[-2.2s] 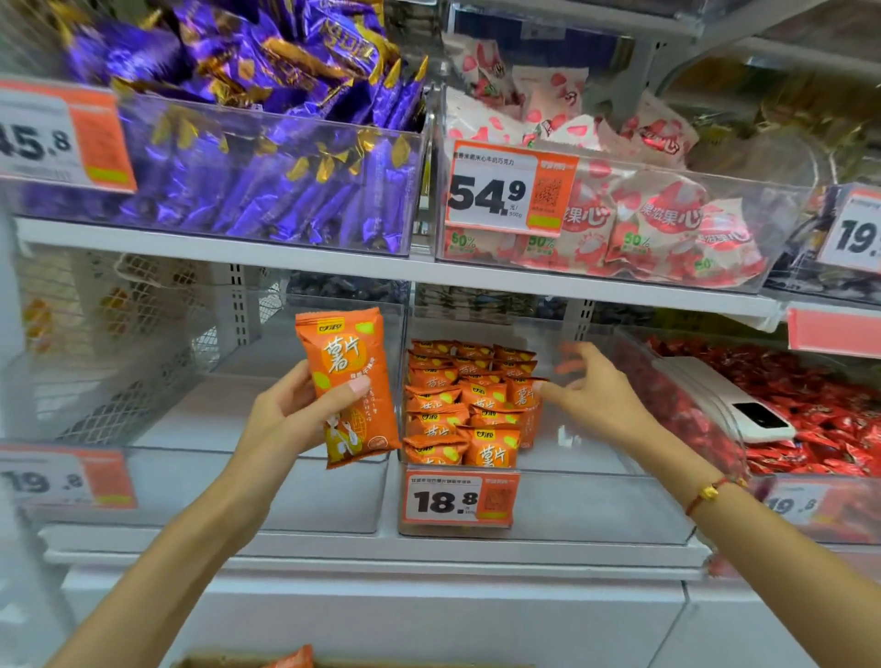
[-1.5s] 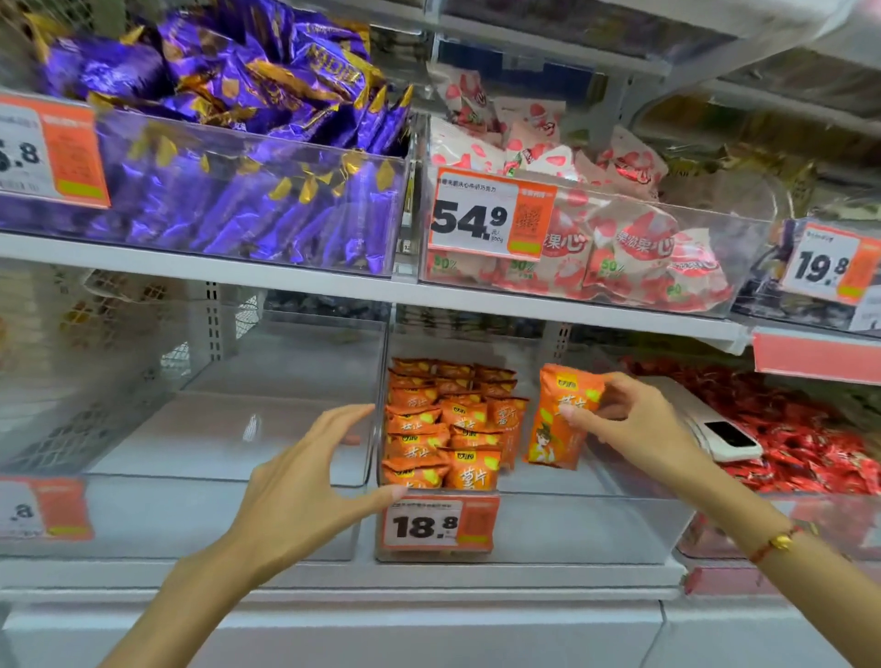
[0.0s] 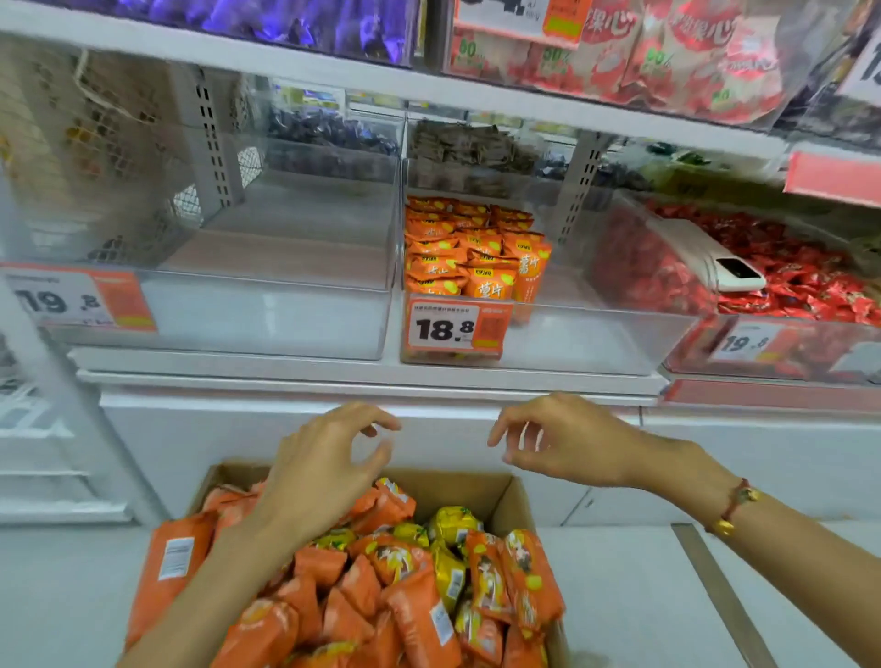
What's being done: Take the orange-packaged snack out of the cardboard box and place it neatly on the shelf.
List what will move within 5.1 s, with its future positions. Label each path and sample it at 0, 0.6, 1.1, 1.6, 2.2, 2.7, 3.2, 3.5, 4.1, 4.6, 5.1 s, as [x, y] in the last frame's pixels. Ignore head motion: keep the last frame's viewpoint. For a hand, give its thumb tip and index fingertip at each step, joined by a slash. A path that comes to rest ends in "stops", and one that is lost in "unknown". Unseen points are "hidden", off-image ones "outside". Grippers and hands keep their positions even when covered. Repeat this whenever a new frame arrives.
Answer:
orange snack packet: [423, 617] [425, 599] [395, 478] [401, 509] [380, 364] [417, 260] [434, 257] [470, 250] [597, 185] [566, 259] [535, 304]
orange snack packet: [530, 578] [530, 578] [530, 578] [483, 552] [515, 355] [593, 246] [531, 302] [536, 278] stops
left hand: [394, 441]/[402, 430] [371, 568]/[370, 547] [435, 504]/[416, 485] [419, 513]/[421, 496] [421, 371]/[401, 352] [446, 260]/[434, 253] [449, 258]/[445, 252] [490, 252]/[479, 231] [609, 193]/[571, 186] [503, 276]/[513, 247] [495, 281]/[498, 250]
right hand: [507, 450]/[489, 445] [413, 597]/[435, 555] [466, 450]/[468, 458] [467, 566]/[483, 511] [519, 377]/[491, 336] [579, 261]/[611, 225] [527, 300]/[526, 266] [528, 259]/[534, 247] [627, 197]/[592, 188] [564, 251]/[570, 218] [528, 294]/[512, 284]

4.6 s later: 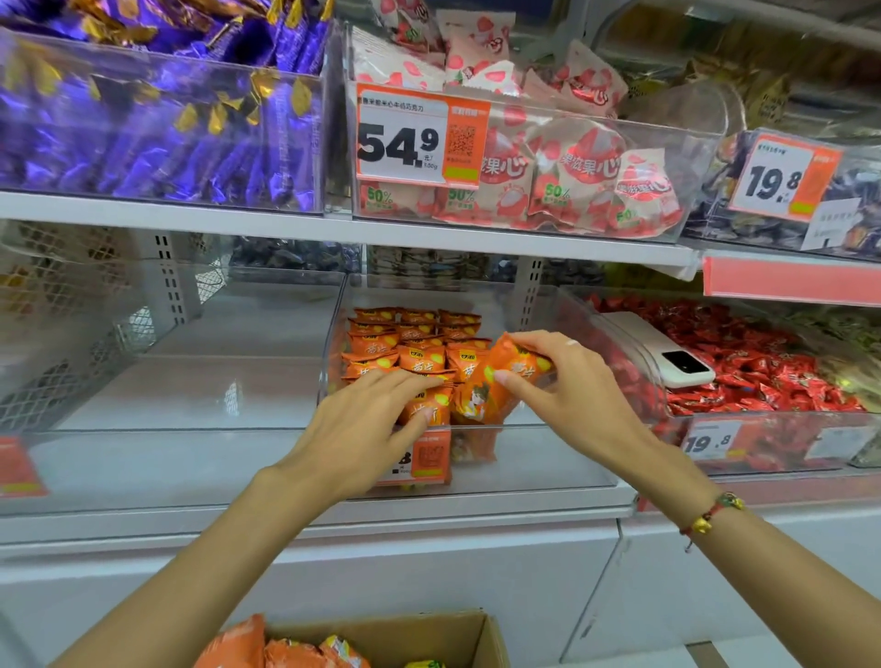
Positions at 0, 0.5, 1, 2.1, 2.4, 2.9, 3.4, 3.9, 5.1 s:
orange snack packet: [496, 381] [475, 426] [479, 437] stops
orange snack packet: hidden hidden hidden hidden hidden outside outside outside [269, 492]
orange snack packet: hidden hidden hidden hidden hidden outside outside outside [430, 517]
left hand: [434, 402]/[446, 367] [424, 409]/[429, 372] [402, 409]/[338, 316] [408, 417]/[341, 320] [349, 449]/[326, 378] outside outside/[262, 642] [292, 630]/[291, 631] [306, 477]/[284, 434]
right hand: [495, 371]/[500, 335] [465, 416]/[453, 401] [456, 362]/[469, 322] [459, 396]/[461, 376] [464, 453]/[455, 416] [354, 666]/[360, 635] outside/[359, 660] outside [421, 543]/[416, 456]

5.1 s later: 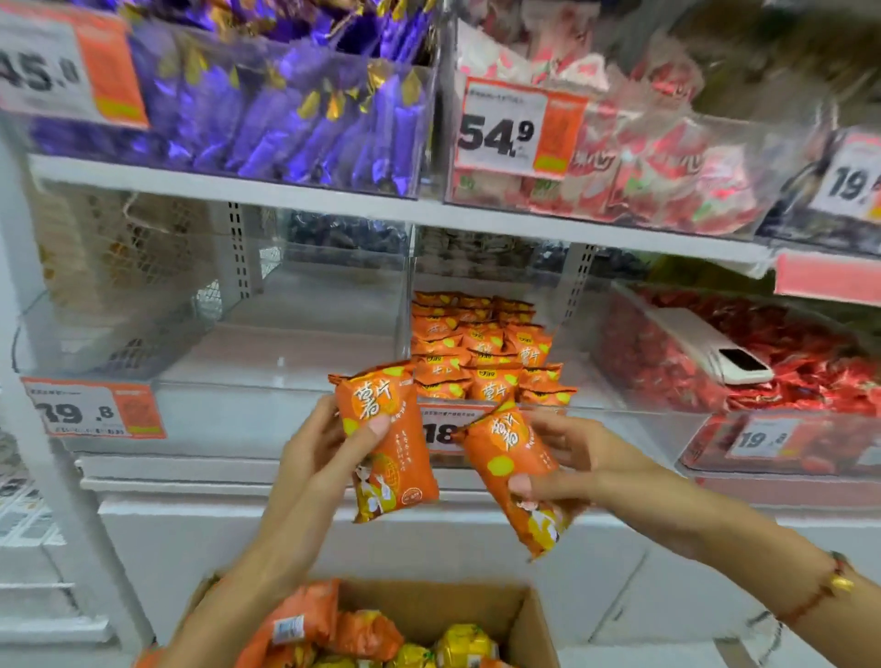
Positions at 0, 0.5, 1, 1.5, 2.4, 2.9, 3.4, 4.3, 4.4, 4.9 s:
orange snack packet: [385, 441] [481, 282] [494, 300] [495, 303] [499, 297] [506, 302] [504, 296] [513, 299] [512, 301] [558, 300]
orange snack packet: [516, 477] [595, 314] [550, 329] [549, 327] [543, 324] [548, 328] [551, 329] [548, 328] [547, 328] [555, 321]
left hand: [417, 431]/[386, 394] [492, 284]/[458, 265] [497, 289]/[476, 277] [496, 293]/[474, 281] [499, 295]/[472, 280] [500, 294]/[478, 282] [499, 293]/[478, 282] [501, 309]/[479, 288] [501, 310]/[479, 290] [546, 308]/[528, 285]
right hand: [511, 497]/[495, 424] [571, 323]/[587, 306] [533, 335]/[552, 325] [536, 335]/[549, 337] [541, 332]/[550, 330] [538, 336]/[546, 340] [550, 347]/[562, 323] [555, 336]/[548, 313] [555, 335]/[547, 315] [541, 345]/[522, 297]

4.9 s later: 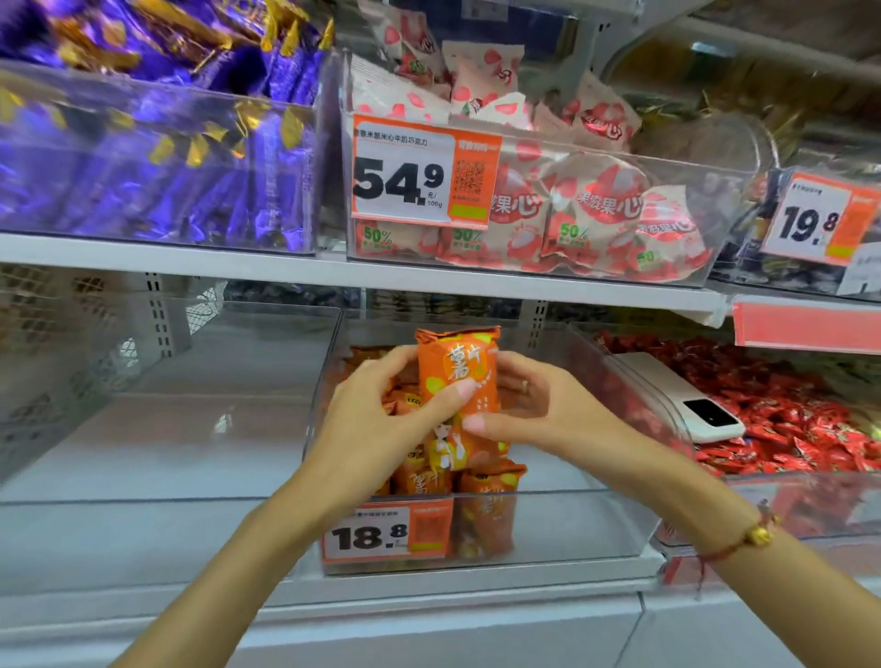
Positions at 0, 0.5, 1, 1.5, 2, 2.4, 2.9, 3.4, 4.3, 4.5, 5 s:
orange snack packet: [460, 397] [543, 392] [514, 397] [505, 395] [518, 410] stops
clear plastic bin with 18.8 price tag: [489, 461] [489, 461] [489, 461] [489, 461] [489, 461] [489, 461] [489, 456] [497, 512] [511, 511] stops
left hand: [468, 386]/[455, 351] [363, 387]/[335, 346] [376, 386]/[337, 346] [384, 398]/[335, 350] [362, 384]/[342, 351] [442, 514]/[415, 500] [444, 487]/[431, 463] [453, 593]/[440, 565] outside outside outside
right hand: [468, 432]/[450, 365] [529, 410]/[543, 380] [500, 410]/[517, 376] [509, 403]/[514, 378] [516, 415]/[529, 376] [548, 487]/[554, 491] [560, 494]/[555, 481] [595, 572]/[593, 555] outside outside outside

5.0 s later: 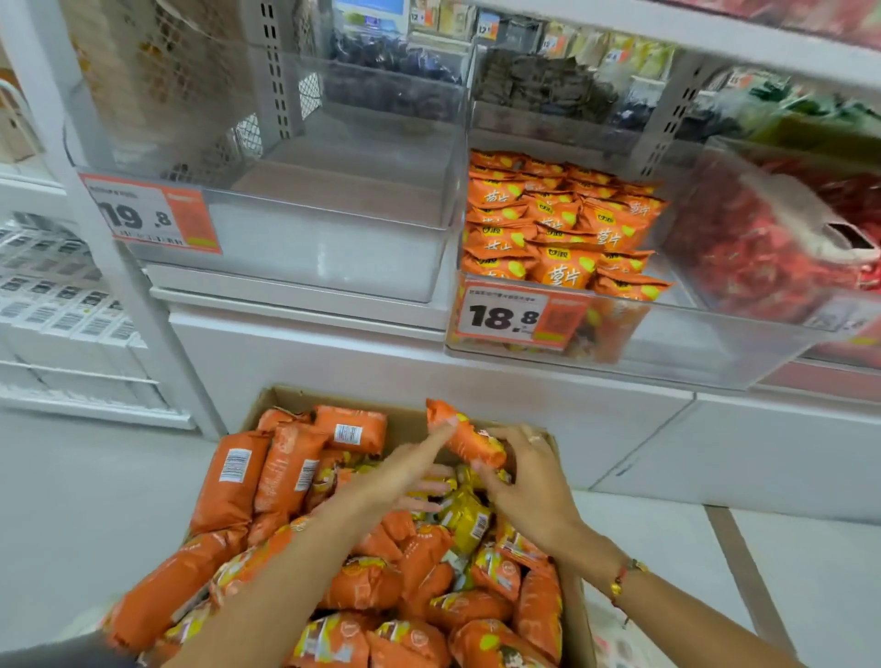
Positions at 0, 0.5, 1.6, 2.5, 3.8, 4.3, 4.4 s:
orange snack packet: [465, 435] [426, 465] [596, 188] [594, 212] [655, 266] stops
orange snack packet: [520, 541] hidden [770, 196] [637, 248] [656, 220] stops
left hand: [460, 415]/[458, 442] [434, 440]/[423, 438] [630, 144]/[573, 156] [612, 173]/[555, 191] [502, 216]/[486, 139] [494, 226]/[473, 147] [496, 226]/[474, 145]
right hand: [470, 457]/[478, 427] [500, 520]/[500, 496] [766, 160]/[734, 173] [629, 260]/[642, 277] [645, 279]/[659, 259] [653, 288]/[664, 240] [663, 276]/[675, 232]

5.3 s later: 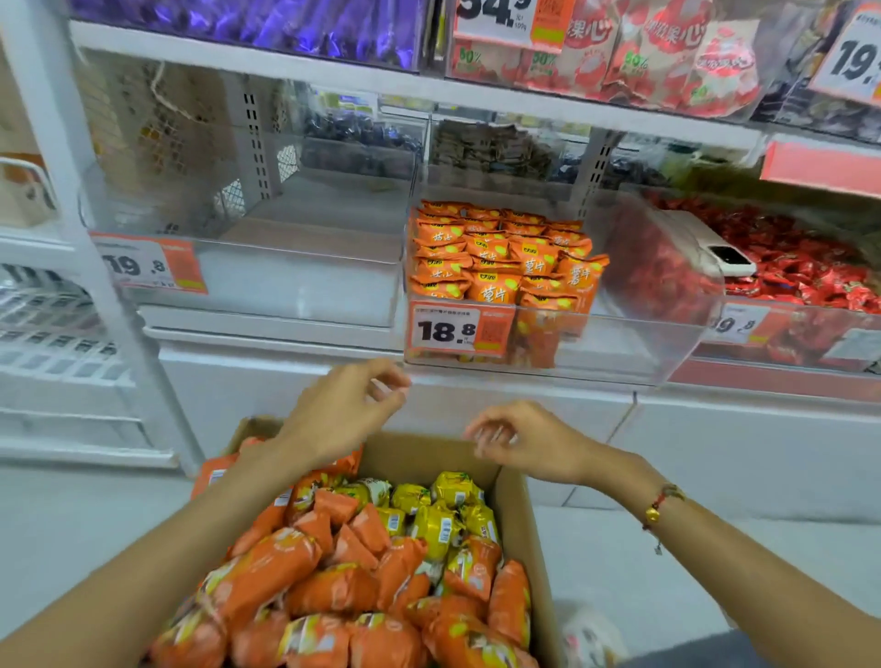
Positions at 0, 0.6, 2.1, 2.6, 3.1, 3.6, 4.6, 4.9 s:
orange snack packet: hidden [357, 522] [386, 459] [389, 297] [475, 229] [467, 231] [617, 218] [610, 278]
orange snack packet: [471, 567] [459, 567] [457, 484] [537, 333] [620, 270] [582, 307] [620, 299] [620, 299]
left hand: [410, 389]/[412, 389] [369, 527]/[375, 516] [400, 448]/[407, 451] [417, 292]/[405, 271] [502, 215]/[490, 199] [490, 216]/[476, 205] [639, 238]/[606, 192] [566, 297]/[565, 286]
right hand: [483, 450]/[465, 444] [466, 564]/[479, 568] [434, 485]/[447, 449] [507, 311]/[512, 274] [589, 264]/[605, 251] [579, 306]/[585, 275] [637, 187]/[624, 166] [622, 267]/[622, 248]

